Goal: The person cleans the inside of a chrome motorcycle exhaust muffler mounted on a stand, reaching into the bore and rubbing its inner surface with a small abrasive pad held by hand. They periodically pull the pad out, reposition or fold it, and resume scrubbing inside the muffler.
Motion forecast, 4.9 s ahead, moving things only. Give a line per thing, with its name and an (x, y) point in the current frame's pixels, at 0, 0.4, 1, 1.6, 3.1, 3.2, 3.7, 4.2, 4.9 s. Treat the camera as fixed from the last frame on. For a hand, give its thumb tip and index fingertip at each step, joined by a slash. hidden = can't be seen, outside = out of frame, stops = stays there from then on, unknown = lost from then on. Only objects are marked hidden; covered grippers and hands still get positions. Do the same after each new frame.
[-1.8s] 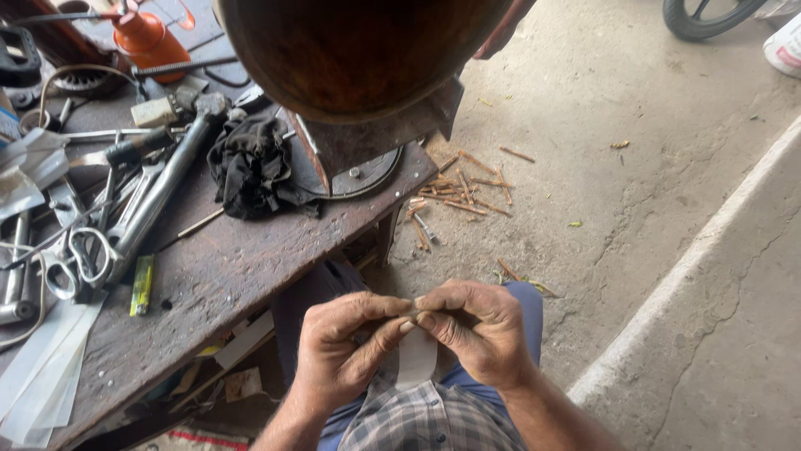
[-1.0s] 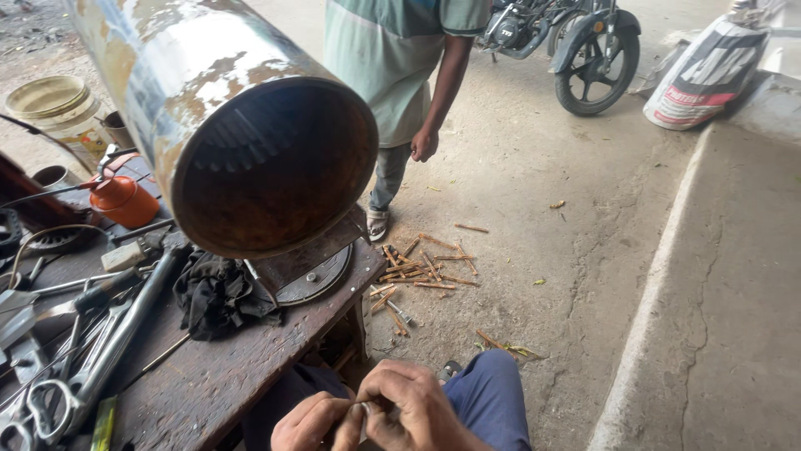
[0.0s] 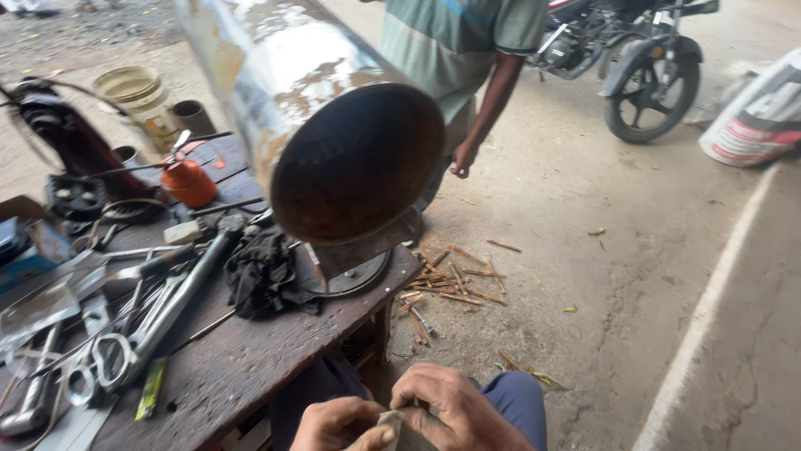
chrome metal cylinder with peeling paint: (307, 100) (307, 100) (307, 100) (307, 100) (307, 100) (307, 100) (298, 61) (285, 58) (287, 54)
rusty metal swivel stand: (357, 253) (357, 253) (357, 253) (357, 253) (357, 253) (357, 253) (349, 221) (342, 219) (337, 227)
small translucent white strip: (393, 428) (402, 425) (386, 390) (385, 394) (398, 335) (418, 302) hidden hidden hidden
left hand: (387, 432)/(384, 426) (398, 415)/(391, 415) (375, 393)/(374, 386) (354, 396)/(362, 386) (291, 284)/(218, 207) (316, 234)/(225, 151) (393, 200)/(320, 102) (400, 208)/(315, 109) (391, 201)/(339, 107)
right hand: (400, 417)/(406, 408) (404, 415)/(407, 406) (403, 402)/(395, 381) (387, 418)/(380, 370) (409, 361)/(397, 325) (431, 334)/(424, 297) (415, 145)/(405, 123) (391, 133)/(391, 120) (390, 130)/(395, 112)

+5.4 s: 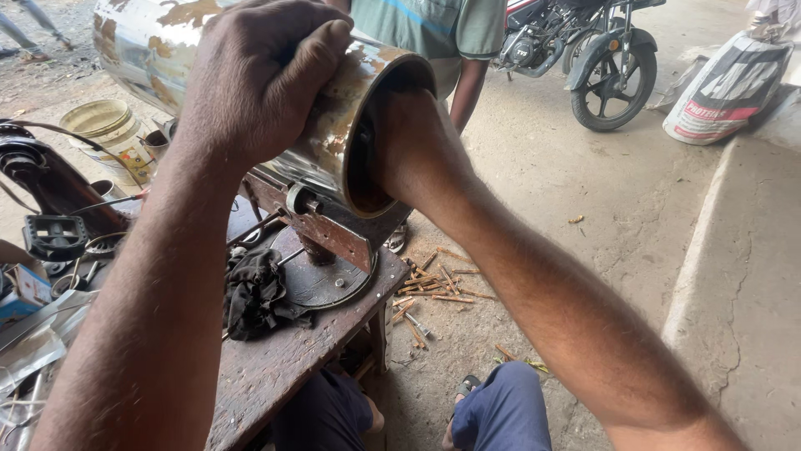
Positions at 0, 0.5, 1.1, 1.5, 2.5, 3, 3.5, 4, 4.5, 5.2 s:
chrome metal cylinder with peeling paint: (257, 81) (256, 80) (259, 81) (284, 87) (284, 87) (284, 87) (284, 87) (247, 70) (229, 67) (259, 87)
small translucent white strip: hidden hidden (384, 132) (443, 204) (487, 309) (459, 275) (410, 153) hidden hidden hidden
left hand: (329, 29)/(334, 10) (324, 30)/(337, 7) (318, 37)/(322, 25) (376, 116)/(414, 96) (426, 334)/(456, 286) (419, 304)/(415, 286) (367, 99)/(365, 52) (377, 22)/(367, 36) (367, 17)/(367, 28) (379, 57)/(363, 49)
right hand: (365, 138)/(368, 121) (370, 135)/(369, 121) (386, 161)/(394, 135) (450, 198)/(447, 184) (451, 284)/(435, 255) (443, 305)/(418, 248) (425, 166)/(410, 150) (357, 131)/(358, 116) (357, 133)/(359, 105) (387, 159)/(381, 140)

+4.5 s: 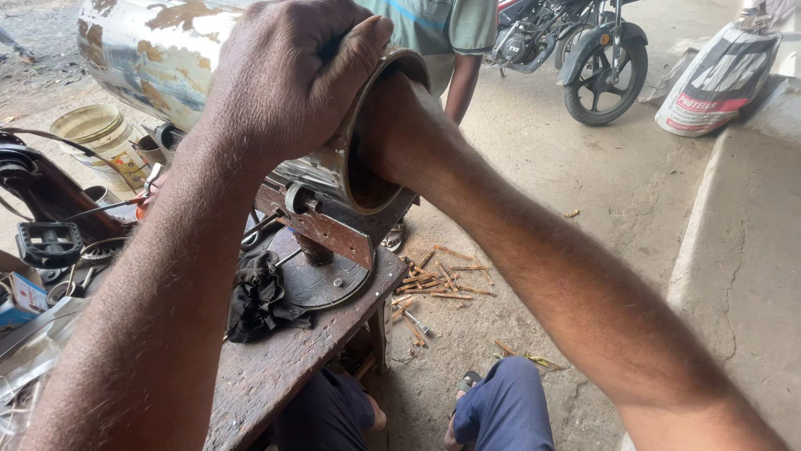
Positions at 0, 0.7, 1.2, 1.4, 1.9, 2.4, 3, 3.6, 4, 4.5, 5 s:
chrome metal cylinder with peeling paint: (244, 78) (272, 95) (278, 92) (277, 89) (281, 90) (289, 85) (286, 87) (270, 92) (272, 87) (288, 88) (293, 82)
rusty metal swivel stand: (315, 233) (318, 243) (315, 244) (313, 243) (312, 247) (314, 252) (313, 251) (319, 248) (314, 248) (318, 263) (313, 269)
left hand: (373, 33)/(371, 40) (383, 67)/(367, 58) (378, 70)/(363, 59) (376, 69)/(362, 53) (373, 76)/(370, 53) (374, 80)/(368, 45) (366, 81)/(361, 50) (364, 79)/(357, 52) (360, 79)/(357, 52) (362, 80)/(355, 59) (350, 63)/(346, 64)
right hand: (360, 135)/(360, 109) (389, 159)/(383, 141) (373, 160)/(374, 151) (341, 156)/(339, 152) (329, 160)/(332, 152) (331, 163)/(337, 148) (385, 163)/(380, 139) (372, 151)/(374, 143) (341, 154)/(340, 155) (323, 153)/(326, 153) (360, 177)/(359, 166)

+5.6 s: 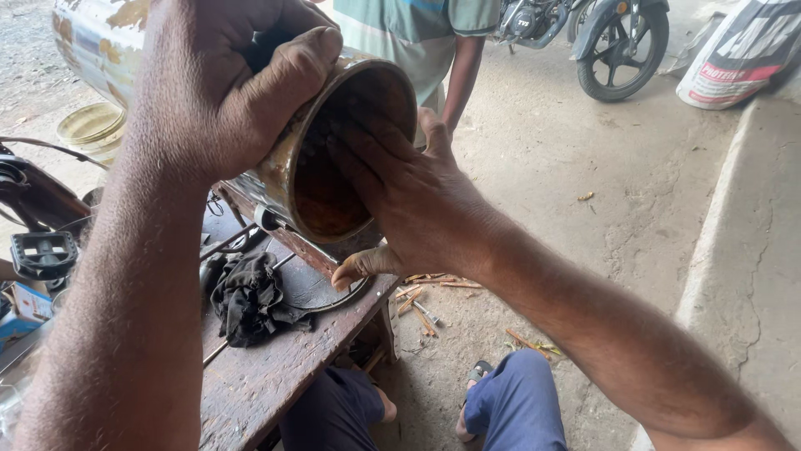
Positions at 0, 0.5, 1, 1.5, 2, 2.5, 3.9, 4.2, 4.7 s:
chrome metal cylinder with peeling paint: (232, 78) (229, 83) (198, 83) (124, 132) (176, 131) (186, 125) (117, 157) (190, 111) (219, 82)
rusty metal swivel stand: (307, 254) (308, 251) (272, 212) (201, 288) (245, 288) (263, 283) (190, 308) (245, 253) (282, 202)
left hand: (313, 57)/(312, 52) (306, 58)/(309, 49) (235, 32)/outside (66, 286)/(54, 273) (196, 207)/(180, 189) (193, 181)/(192, 184) (112, 218)/(55, 184) (74, 190)/(50, 160) (23, 127)/(20, 95)
right hand: (350, 277)/(342, 148) (365, 241)/(333, 153) (373, 118)/(388, 109) (235, 95)/(227, 73) (247, 169)/(161, 143) (249, 175)/(149, 147) (216, 188)/(154, 156) (313, 97)/(287, 76) (474, 93)/(464, 88)

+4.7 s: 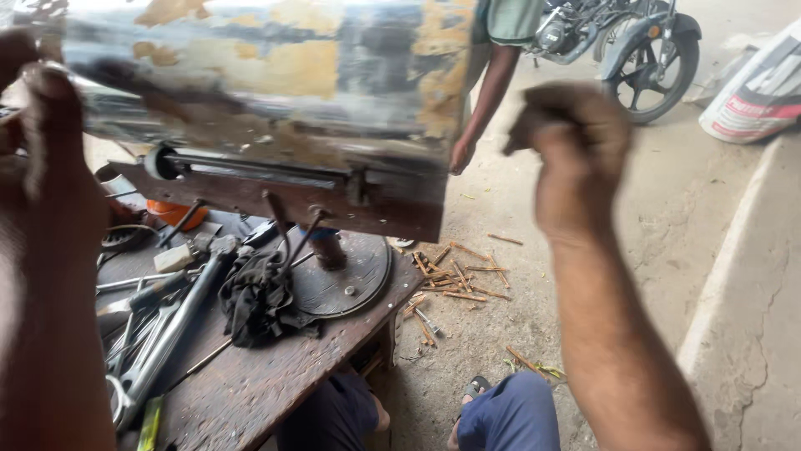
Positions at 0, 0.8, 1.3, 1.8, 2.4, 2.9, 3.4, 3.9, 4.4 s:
chrome metal cylinder with peeling paint: (257, 78) (303, 101) (263, 93) (259, 96) (276, 99) (281, 101) (304, 118) (300, 113) (299, 110)
rusty metal swivel stand: (307, 207) (344, 263) (321, 245) (329, 246) (349, 251) (354, 250) (346, 269) stops
left hand: (53, 110)/(52, 73) outside/(235, 14) (213, 27)/(225, 34) (199, 42)/(216, 18) (215, 31)/(226, 7) (213, 40)/(223, 8) (202, 43)/(218, 14) (202, 34)/(216, 17) (204, 36)/(222, 8)
right hand: (524, 117)/(515, 111) (385, 200)/(429, 119) (388, 182)/(398, 119) (382, 182)/(385, 153) (381, 205)/(375, 126) (403, 182)/(414, 119) (370, 278)/(388, 228) (368, 311)/(345, 186) (360, 322)/(356, 174)

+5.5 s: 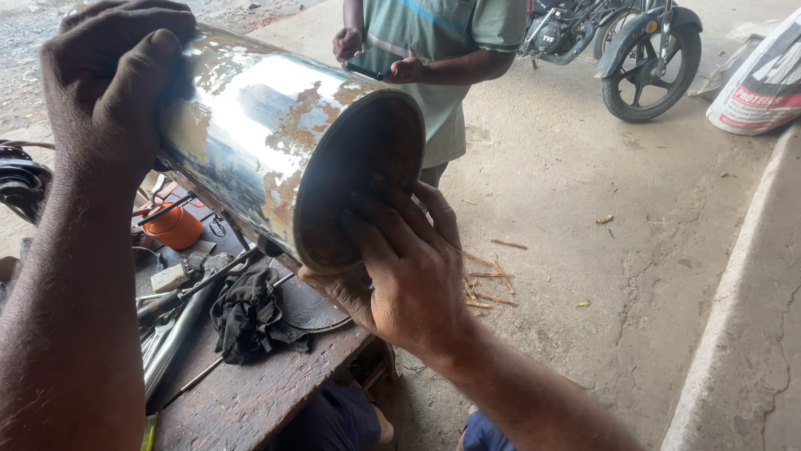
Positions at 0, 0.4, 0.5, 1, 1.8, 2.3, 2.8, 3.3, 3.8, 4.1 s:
chrome metal cylinder with peeling paint: (257, 132) (216, 107) (194, 113) (200, 165) (189, 150) (200, 139) (197, 128) (194, 131) (191, 137) (186, 132)
rusty metal swivel stand: (307, 288) (267, 222) (255, 233) (266, 331) (295, 319) (289, 314) stops
left hand: (160, 56)/(178, 32) (18, 88)/(9, 61) outside (132, 242)/(128, 194) (262, 289)/(204, 225) (217, 223)/(209, 233) (217, 224)/(210, 232) (217, 214)/(213, 223) (220, 219)/(213, 225) (209, 247)/(204, 254)
right hand: (307, 283)/(350, 221) (429, 141)/(439, 112) (427, 142)/(444, 114) (297, 217)/(272, 128) (308, 194)/(243, 138) (291, 201)/(238, 142) (287, 205)/(234, 143) (290, 206)/(240, 142) (290, 202)/(247, 147) (287, 194)/(244, 139)

